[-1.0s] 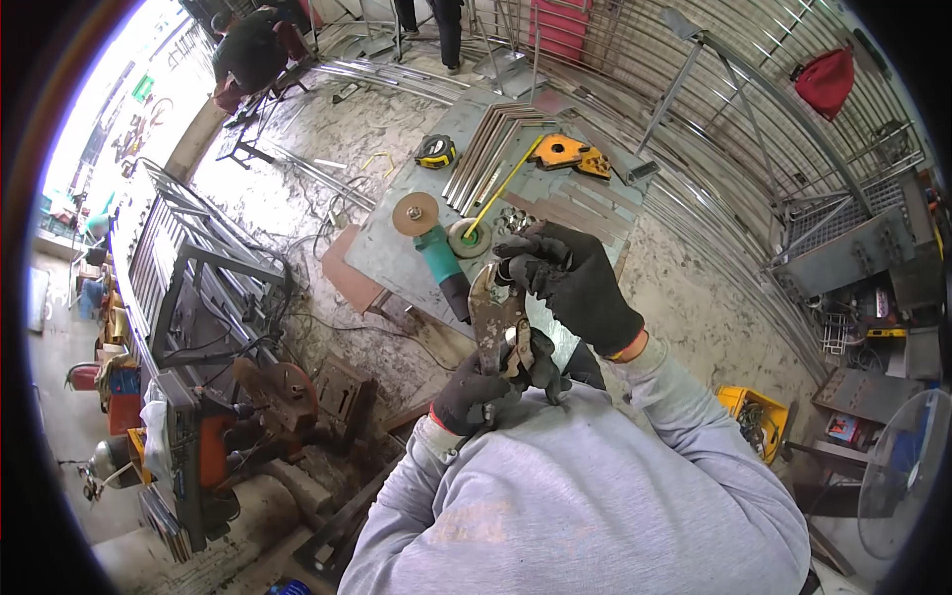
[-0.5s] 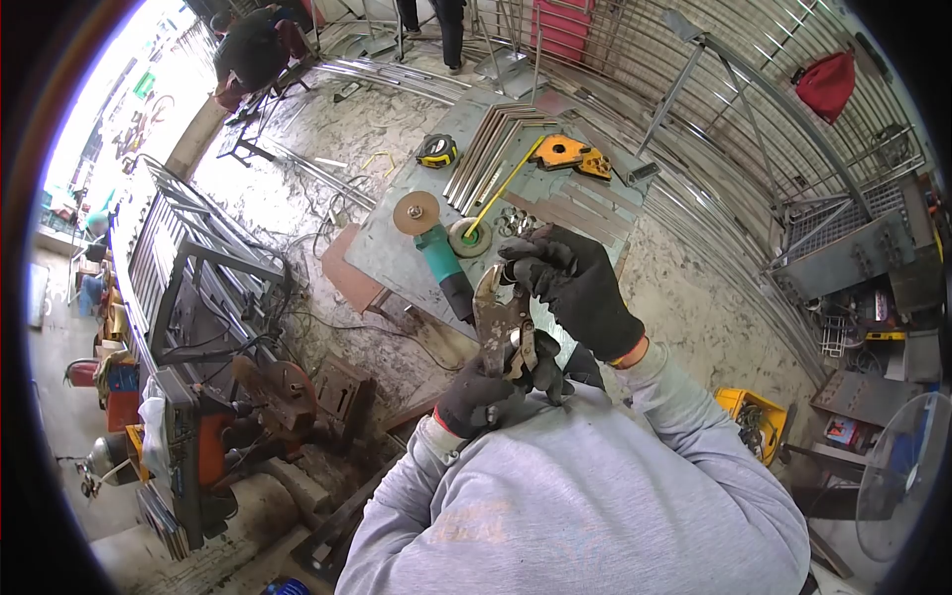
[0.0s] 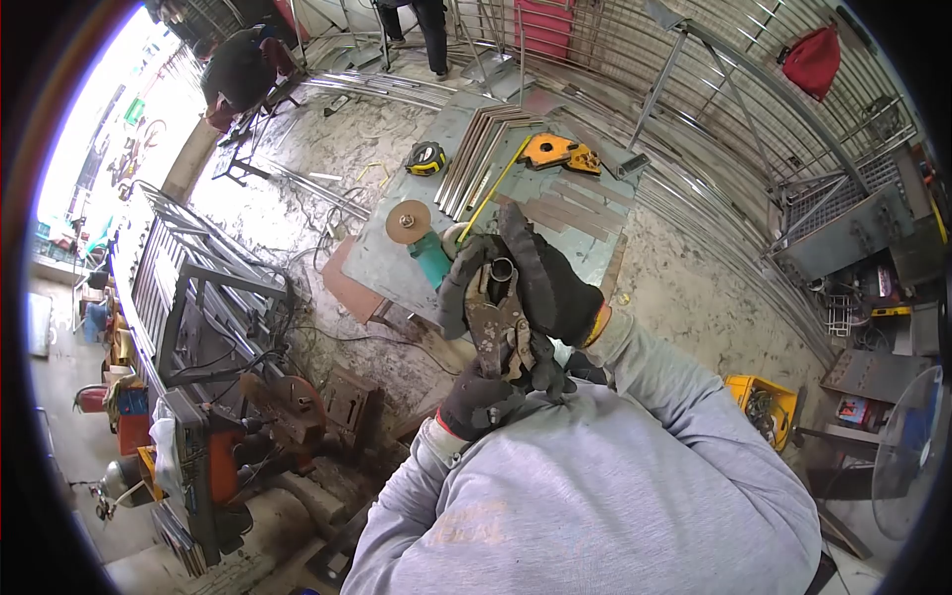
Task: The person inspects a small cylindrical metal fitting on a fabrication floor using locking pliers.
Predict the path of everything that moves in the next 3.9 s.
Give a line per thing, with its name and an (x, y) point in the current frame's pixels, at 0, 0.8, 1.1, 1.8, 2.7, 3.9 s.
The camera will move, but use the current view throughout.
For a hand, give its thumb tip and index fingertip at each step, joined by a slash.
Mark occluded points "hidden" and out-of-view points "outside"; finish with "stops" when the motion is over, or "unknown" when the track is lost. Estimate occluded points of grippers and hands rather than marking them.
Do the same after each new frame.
left hand: (517, 394)/(548, 349) (518, 396)/(549, 359) (524, 395)/(547, 359) (502, 393)/(537, 345) (507, 389)/(522, 335) (498, 389)/(528, 329)
right hand: (515, 212)/(456, 242) (490, 221)/(475, 250) (492, 218)/(487, 249) (519, 229)/(486, 250) (501, 283)/(504, 253) (494, 276)/(481, 245)

